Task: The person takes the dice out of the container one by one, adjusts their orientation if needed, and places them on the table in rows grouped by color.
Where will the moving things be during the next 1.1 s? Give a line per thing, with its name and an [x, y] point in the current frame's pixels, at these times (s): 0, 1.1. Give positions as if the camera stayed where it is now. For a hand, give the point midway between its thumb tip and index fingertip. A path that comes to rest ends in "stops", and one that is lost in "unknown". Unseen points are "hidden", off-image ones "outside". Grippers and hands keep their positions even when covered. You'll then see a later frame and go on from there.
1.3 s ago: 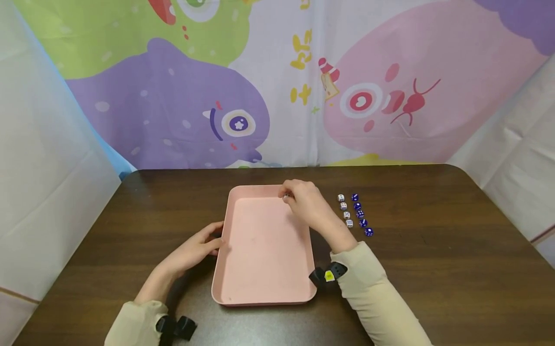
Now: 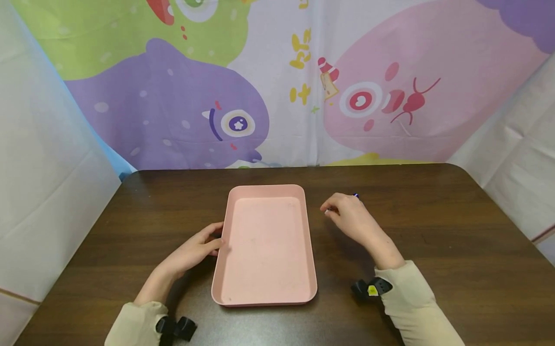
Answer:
right hand: [318, 209] [343, 219]

